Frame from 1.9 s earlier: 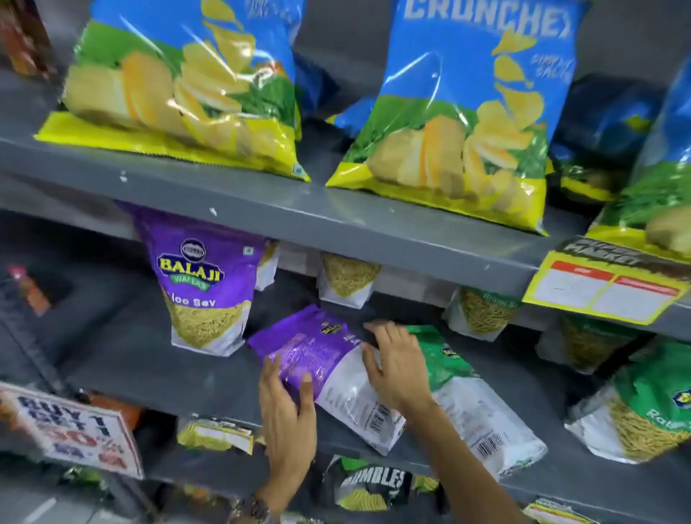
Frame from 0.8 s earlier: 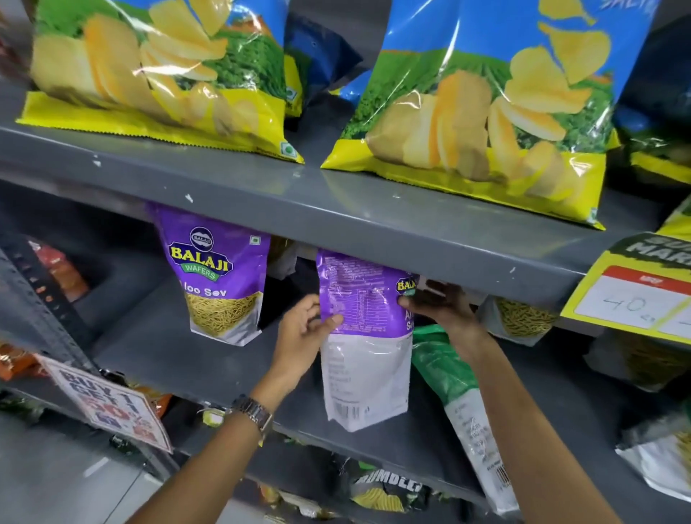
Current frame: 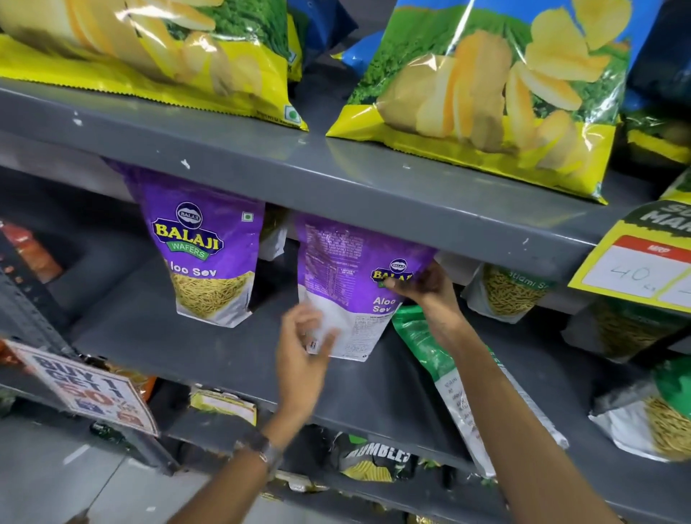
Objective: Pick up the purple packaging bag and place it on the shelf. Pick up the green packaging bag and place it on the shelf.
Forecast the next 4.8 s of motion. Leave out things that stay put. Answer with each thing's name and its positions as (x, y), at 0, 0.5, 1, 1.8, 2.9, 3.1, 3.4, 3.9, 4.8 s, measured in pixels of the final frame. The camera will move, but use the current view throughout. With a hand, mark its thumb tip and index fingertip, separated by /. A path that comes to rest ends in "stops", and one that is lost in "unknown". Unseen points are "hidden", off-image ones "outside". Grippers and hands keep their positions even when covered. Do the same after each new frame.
green Ratlami Sev pouch: (459, 389) (459, 389) (459, 389) (459, 389) (621, 378) (618, 373) (651, 384) (666, 394) (574, 366)
left hand: (342, 330)/(317, 302) (390, 334)/(324, 289) (333, 322)/(308, 270) (324, 327)/(295, 269) (518, 356)/(506, 326) (512, 358)/(503, 324) (524, 379)/(508, 346) (623, 464)/(548, 371) (517, 376)/(501, 327)
right hand: (384, 287)/(395, 264) (358, 319)/(371, 283) (368, 299)/(385, 271) (360, 302)/(388, 282) (559, 377)/(567, 354) (553, 386)/(573, 361) (616, 343)/(614, 318) (619, 380)/(635, 353) (575, 372)/(592, 349)

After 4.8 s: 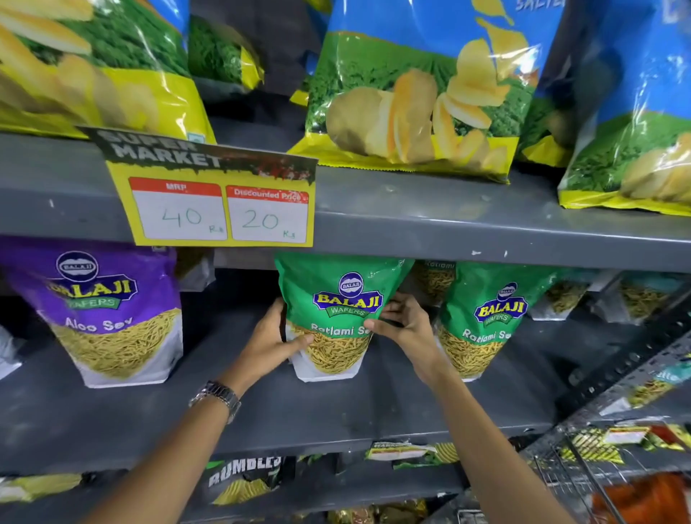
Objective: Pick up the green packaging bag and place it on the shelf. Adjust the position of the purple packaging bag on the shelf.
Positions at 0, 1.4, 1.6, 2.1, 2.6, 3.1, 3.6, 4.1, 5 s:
purple Aloo Sev pouch: (103, 308) (103, 308) (103, 308) (103, 308) (103, 308) (103, 308) (103, 308) (103, 308) (105, 322)
green Ratlami Sev pouch: (337, 316) (338, 309) (338, 309) (338, 309) (338, 309) (343, 308) (359, 341) (378, 357) (378, 357)
green Ratlami Sev pouch: (488, 319) (480, 319) (482, 321) (508, 343) (519, 342) stops
left hand: (318, 340)/(304, 297) (445, 317)/(435, 312) (444, 320)/(440, 318) (459, 347)/(458, 344) (341, 379)/(335, 369) (309, 331)/(297, 314) (320, 375)/(302, 351) (241, 391)/(213, 353) (47, 374)/(42, 342)
right hand: (363, 321)/(380, 295) (518, 304)/(511, 301) (521, 313)/(516, 310) (552, 344)/(545, 341) (398, 371)/(414, 348) (351, 342)/(362, 317) (369, 384)/(378, 350) (331, 447)/(378, 409) (130, 374)/(137, 353)

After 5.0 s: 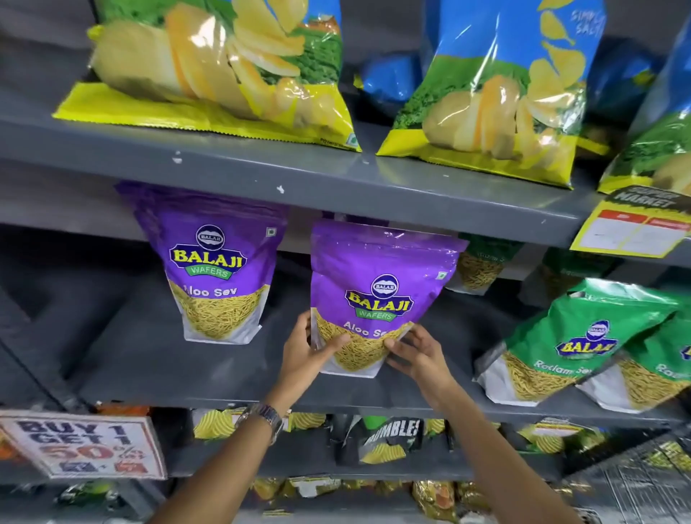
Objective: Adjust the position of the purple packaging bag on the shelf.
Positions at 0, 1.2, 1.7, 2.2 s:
purple Aloo Sev pouch: (373, 303) (388, 315) stops
purple Aloo Sev pouch: (211, 268) (228, 268) (223, 295) (217, 302)
left hand: (351, 337)/(332, 313) (184, 292)/(178, 279) (171, 329)/(167, 320) (154, 340)/(143, 321)
right hand: (385, 344)/(389, 329) (237, 288)/(244, 268) (236, 321)/(242, 304) (231, 331)/(245, 307)

